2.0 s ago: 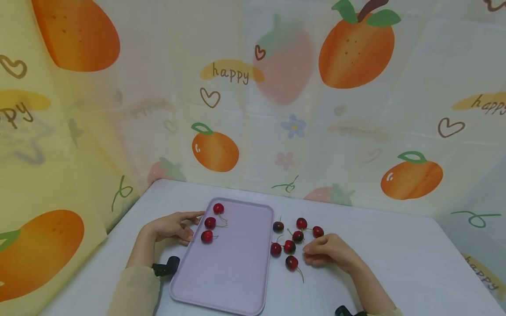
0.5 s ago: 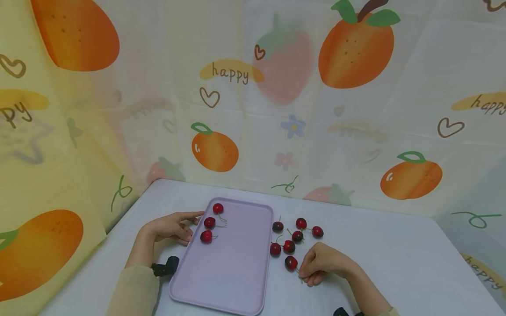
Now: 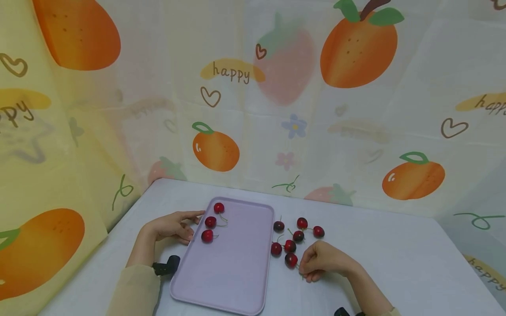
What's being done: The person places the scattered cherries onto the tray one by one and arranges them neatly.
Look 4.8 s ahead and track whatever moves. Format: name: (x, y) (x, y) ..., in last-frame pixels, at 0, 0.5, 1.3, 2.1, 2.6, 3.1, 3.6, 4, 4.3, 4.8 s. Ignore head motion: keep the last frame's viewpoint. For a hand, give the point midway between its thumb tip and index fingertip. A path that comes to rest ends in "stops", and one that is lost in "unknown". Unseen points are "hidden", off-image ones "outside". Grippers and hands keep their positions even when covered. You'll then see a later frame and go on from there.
red cherry with stem: (291, 260) (285, 255) (257, 237) (225, 227) (210, 227) (202, 240) (201, 248) stops
right hand: (295, 270) (291, 265) (263, 247) (232, 235) (217, 234) (210, 243) (208, 249) stops

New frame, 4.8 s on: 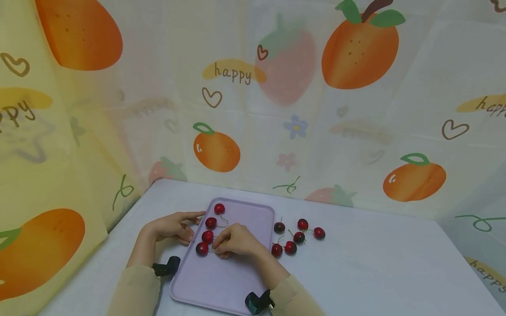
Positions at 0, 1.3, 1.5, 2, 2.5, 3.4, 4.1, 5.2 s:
red cherry with stem: (319, 233) (319, 233) (319, 233) (319, 233) (319, 233) (319, 233) (320, 233) (316, 217)
right hand: (210, 249) (259, 216) (279, 213) (310, 213) (317, 222) (314, 228) (312, 231) (311, 216)

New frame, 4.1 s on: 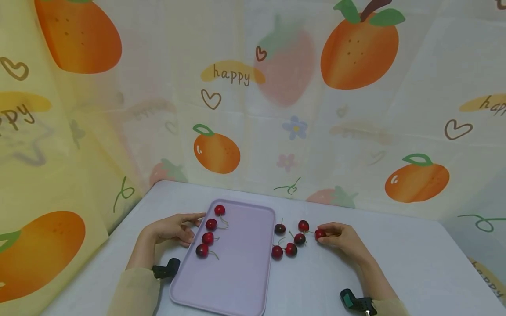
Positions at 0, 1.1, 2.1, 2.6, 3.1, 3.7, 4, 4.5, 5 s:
red cherry with stem: (320, 234) (316, 218) (267, 218) (244, 225) (228, 229) (209, 245) (203, 253) (202, 263) (182, 281)
right hand: (313, 232) (311, 217) (263, 214) (239, 221) (225, 224) (207, 239) (202, 247) (200, 255) (201, 256)

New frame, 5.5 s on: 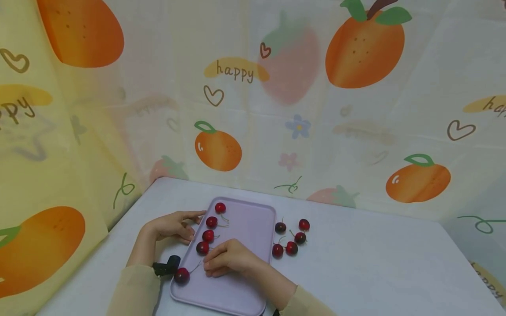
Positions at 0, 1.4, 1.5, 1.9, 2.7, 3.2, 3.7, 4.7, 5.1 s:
red cherry with stem: (182, 276) (180, 280) (179, 281) (179, 283) (195, 263) stops
right hand: (200, 262) (191, 261) (191, 262) (194, 266) (211, 255) (214, 256) (214, 255) (296, 211) (311, 219)

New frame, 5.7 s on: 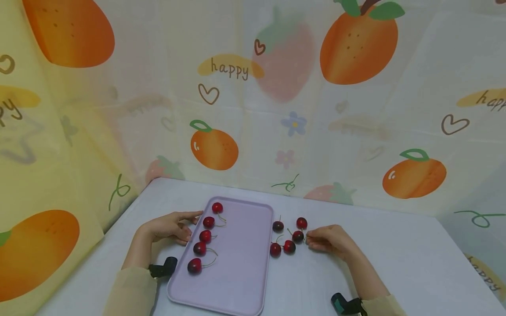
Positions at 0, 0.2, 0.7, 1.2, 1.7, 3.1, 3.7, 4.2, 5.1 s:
red cherry with stem: (301, 223) (301, 223) (301, 223) (303, 222) (299, 219) (278, 201) (250, 206) (242, 209) (240, 213)
right hand: (302, 233) (301, 235) (298, 239) (299, 239) (304, 234) (288, 211) (262, 212) (254, 213) (253, 215)

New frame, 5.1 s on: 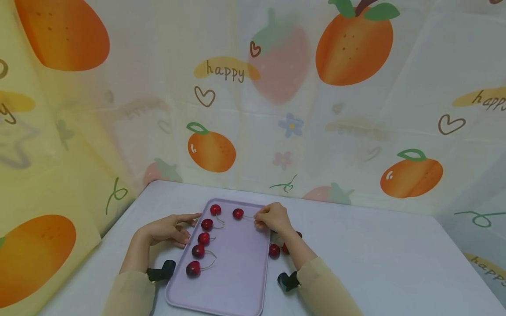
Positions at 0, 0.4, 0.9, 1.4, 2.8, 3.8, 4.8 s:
right hand: (251, 216) (252, 215) (260, 209) (276, 205) (276, 215) (277, 217) (282, 214)

